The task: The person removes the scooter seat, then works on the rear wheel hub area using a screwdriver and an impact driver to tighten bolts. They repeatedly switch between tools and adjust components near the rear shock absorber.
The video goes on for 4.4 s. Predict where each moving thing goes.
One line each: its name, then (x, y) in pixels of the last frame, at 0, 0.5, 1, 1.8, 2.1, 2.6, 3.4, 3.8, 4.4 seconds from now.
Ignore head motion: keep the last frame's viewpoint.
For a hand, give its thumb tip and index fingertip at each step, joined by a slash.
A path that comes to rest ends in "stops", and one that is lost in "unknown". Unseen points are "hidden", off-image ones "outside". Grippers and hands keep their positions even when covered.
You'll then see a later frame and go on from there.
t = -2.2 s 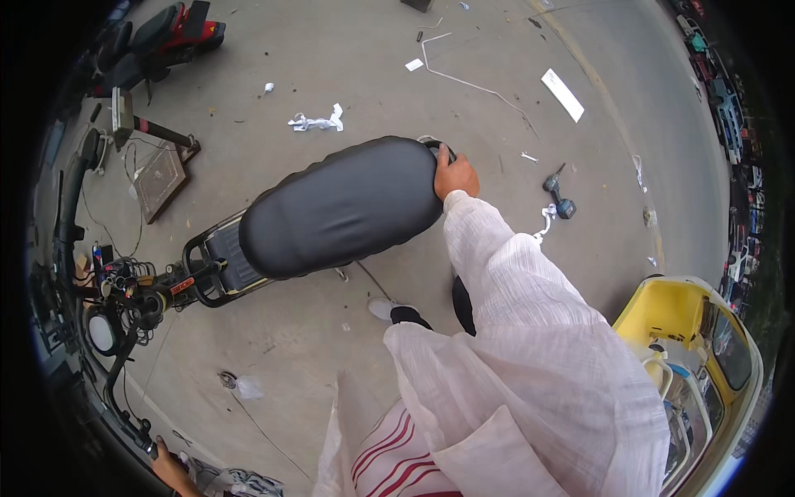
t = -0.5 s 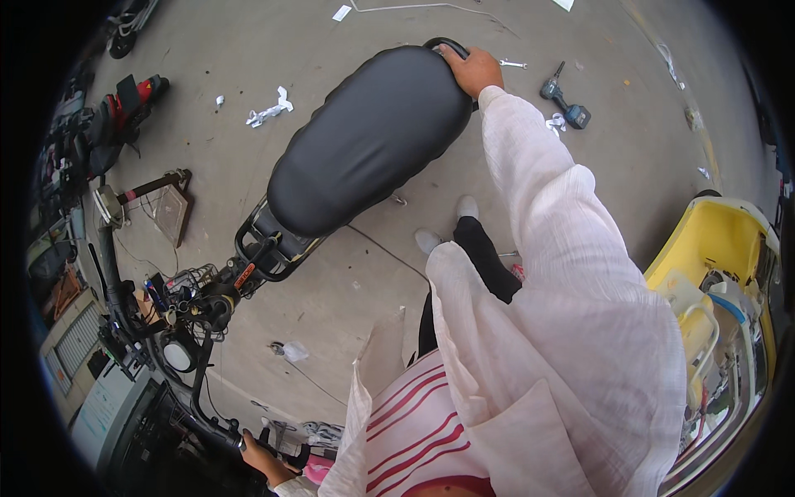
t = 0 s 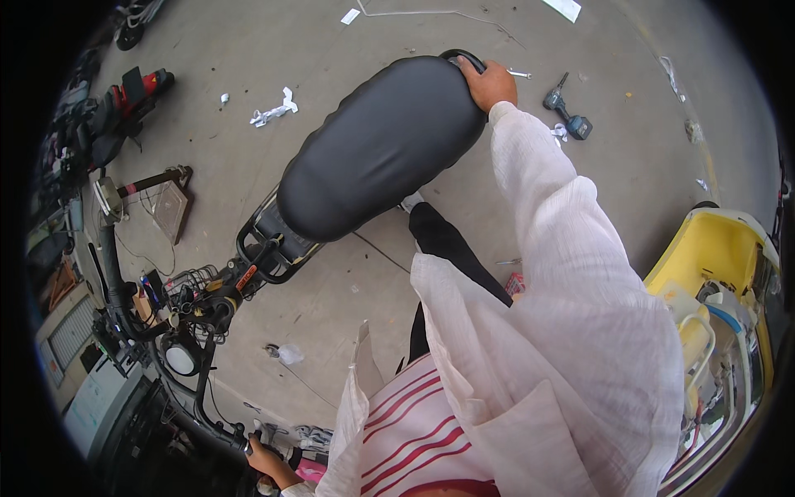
black electric scooter: (311, 211) (346, 198) (360, 204) (385, 185) (386, 189) (395, 185) (411, 184) (421, 183) (453, 122)
left hand: (250, 435)/(251, 433) (319, 451)/(299, 453) (333, 437)/(336, 445) (425, 195)/(392, 207) (433, 190)/(404, 206) (446, 181)/(432, 202) (473, 184)/(462, 207) (494, 176)/(493, 202) (469, 75)/(477, 95)
right hand: (462, 60)/(481, 72) (495, 103)/(509, 118) (503, 119)/(513, 130) (505, 146)/(511, 148) (523, 163)/(525, 166) (538, 108)/(538, 115) (466, 26)/(470, 27) (441, 14)/(445, 13) (377, 6)/(382, 4)

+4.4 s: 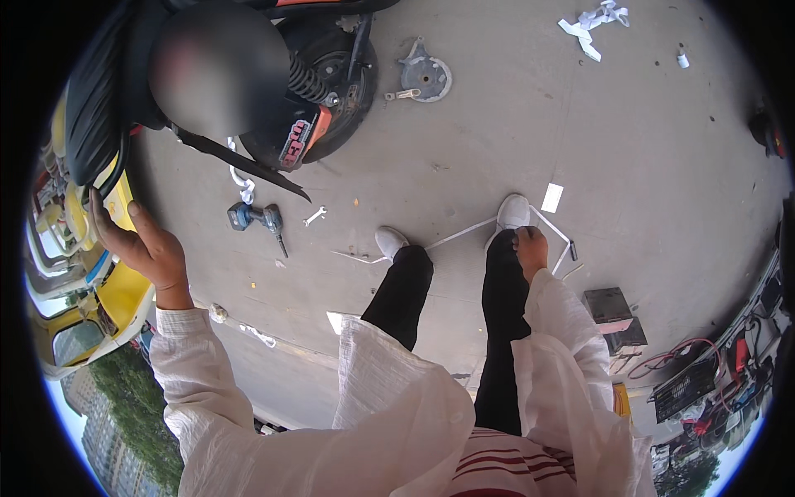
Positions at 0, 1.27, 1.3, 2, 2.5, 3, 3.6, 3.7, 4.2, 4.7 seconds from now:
left hand: (128, 203)/(103, 189) (329, 258)/(322, 259) (330, 262)/(325, 263) (290, 181)/(278, 183) (290, 179)/(278, 184) (285, 180)/(281, 183) (344, 188)/(343, 185) (348, 192)/(346, 188) (334, 238)/(332, 235) (350, 355)/(351, 355)
right hand: (519, 228)/(515, 232) (469, 133)/(460, 116) (470, 133)/(461, 116) (408, 159)/(400, 138) (577, 148)/(584, 149) (570, 194)/(573, 192) (535, 159)/(537, 146) (499, 140)/(501, 117) (444, 109)/(432, 69) (450, 96)/(435, 57)

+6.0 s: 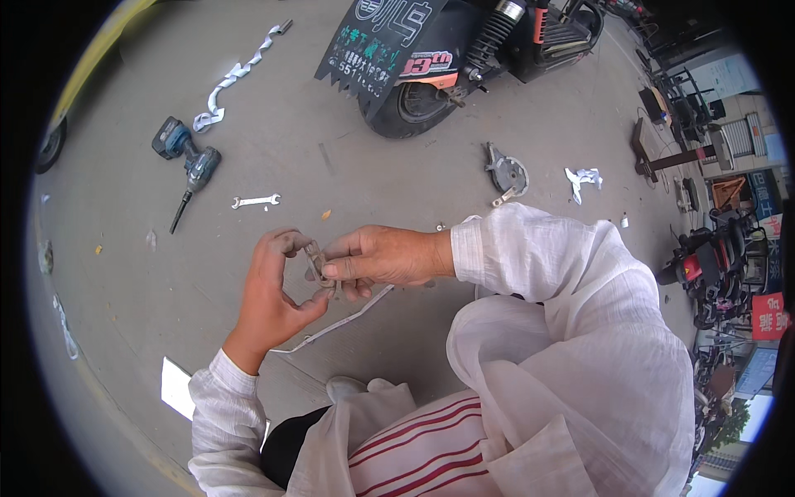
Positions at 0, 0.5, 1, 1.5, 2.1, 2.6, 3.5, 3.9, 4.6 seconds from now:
small metal axle adjuster bracket: (318, 263) (448, 148) (452, 116) (450, 108) (453, 106) (461, 100) stops
left hand: (318, 290)/(304, 243) (450, 152)/(447, 148) (445, 120)/(442, 117) (438, 113)/(433, 113) (434, 111)/(426, 114) (398, 122)/(388, 131) (328, 78)/(328, 84) (333, 72)/(333, 79) (353, 67)/(350, 68)
right hand: (329, 272)/(328, 285) (464, 139)/(452, 136) (467, 113)/(462, 110) (459, 107)/(456, 105) (455, 102)/(451, 107) (467, 112)/(460, 115) (473, 92)/(454, 88) (469, 89)/(449, 90) (478, 84)/(464, 91)

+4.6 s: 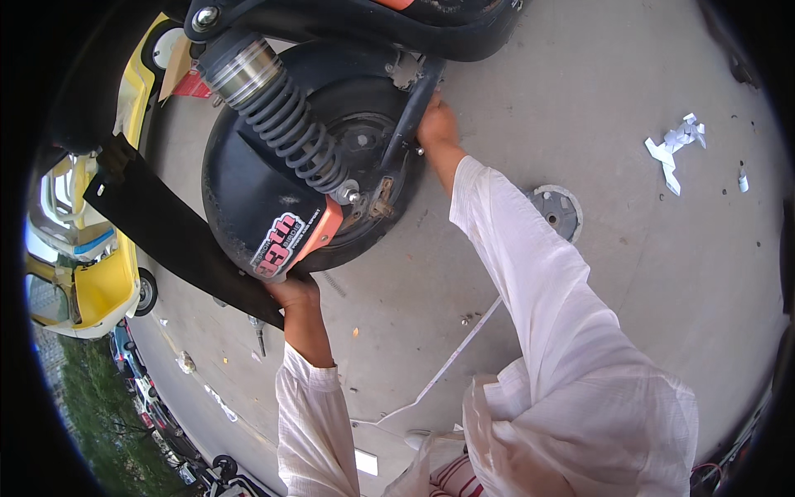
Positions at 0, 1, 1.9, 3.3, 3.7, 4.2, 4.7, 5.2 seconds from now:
metal axle nut: hidden (352, 427) (352, 427) (352, 427) (352, 427) (352, 427) (341, 420) (380, 369)
left hand: (254, 251)/(264, 229) (390, 412)/(389, 412) (390, 392)/(385, 396) (392, 357)/(400, 352) (389, 365)/(398, 360) (375, 415)/(368, 418) (349, 406)/(349, 408) (384, 358)/(391, 344)
right hand: (431, 89)/(426, 104) (507, 307)/(503, 293) (501, 330)/(503, 317) (380, 208)/(392, 194) (386, 203)/(394, 185) (471, 269)/(464, 246) (444, 333)/(439, 320) (395, 340)/(393, 330)

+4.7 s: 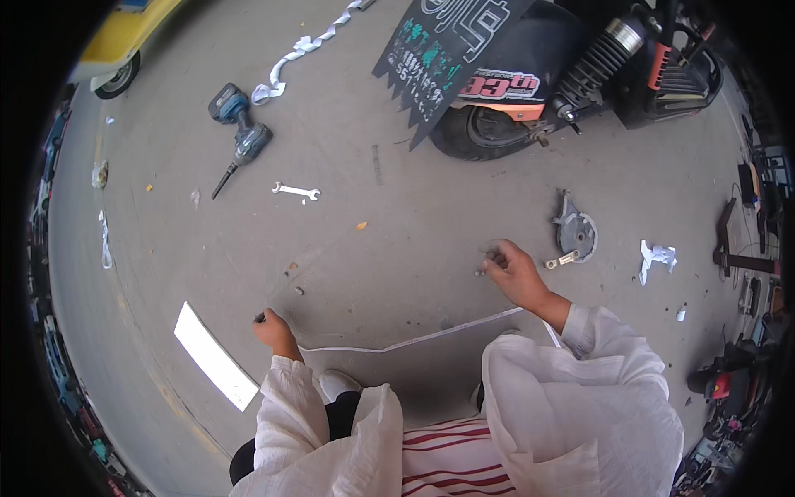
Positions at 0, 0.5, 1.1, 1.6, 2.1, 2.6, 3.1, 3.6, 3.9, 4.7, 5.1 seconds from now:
metal axle nut: (260, 319) (485, 243) (552, 152) (555, 147) (545, 150) (541, 138) (544, 143) (542, 135) (539, 137) (540, 134) (539, 141)
left hand: (268, 311)/(266, 314) (448, 250)/(454, 243) (418, 271)/(423, 270) (423, 267)/(430, 268) (414, 298)/(422, 300) unknown
right hand: (486, 265)/(485, 253) (463, 240)/(455, 233) (523, 147)/(534, 146) (536, 145)/(546, 150) (536, 149)/(547, 145) (539, 139)/(539, 156) (534, 143)/(537, 160) (529, 142)/(530, 160) (531, 141)/(520, 166) (532, 139)/(521, 163) (534, 139)/(529, 157)

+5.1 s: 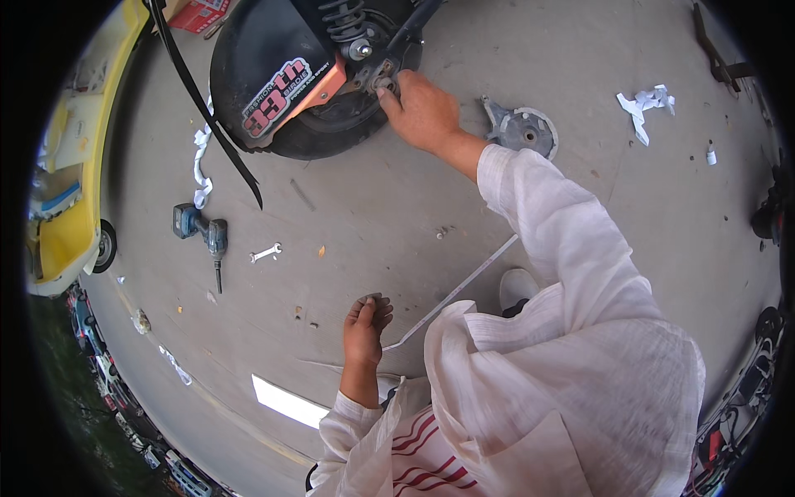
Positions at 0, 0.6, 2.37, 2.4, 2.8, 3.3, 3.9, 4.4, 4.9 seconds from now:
left hand: (370, 300)/(378, 297) (371, 299)/(379, 295) (380, 292)/(389, 290) (382, 290)/(391, 289) (386, 294)/(395, 291) (376, 285)/(385, 284) (293, 243)/(298, 246) (240, 292)/(246, 294) (254, 203)/(243, 197)
right hand: (381, 86)/(402, 100) (382, 81)/(395, 108) (377, 90)/(398, 100) (384, 85)/(403, 91) (383, 86)/(397, 102) (420, 191)/(423, 182) (455, 233)/(449, 230) (453, 203)/(443, 201) (383, 234)/(381, 229)

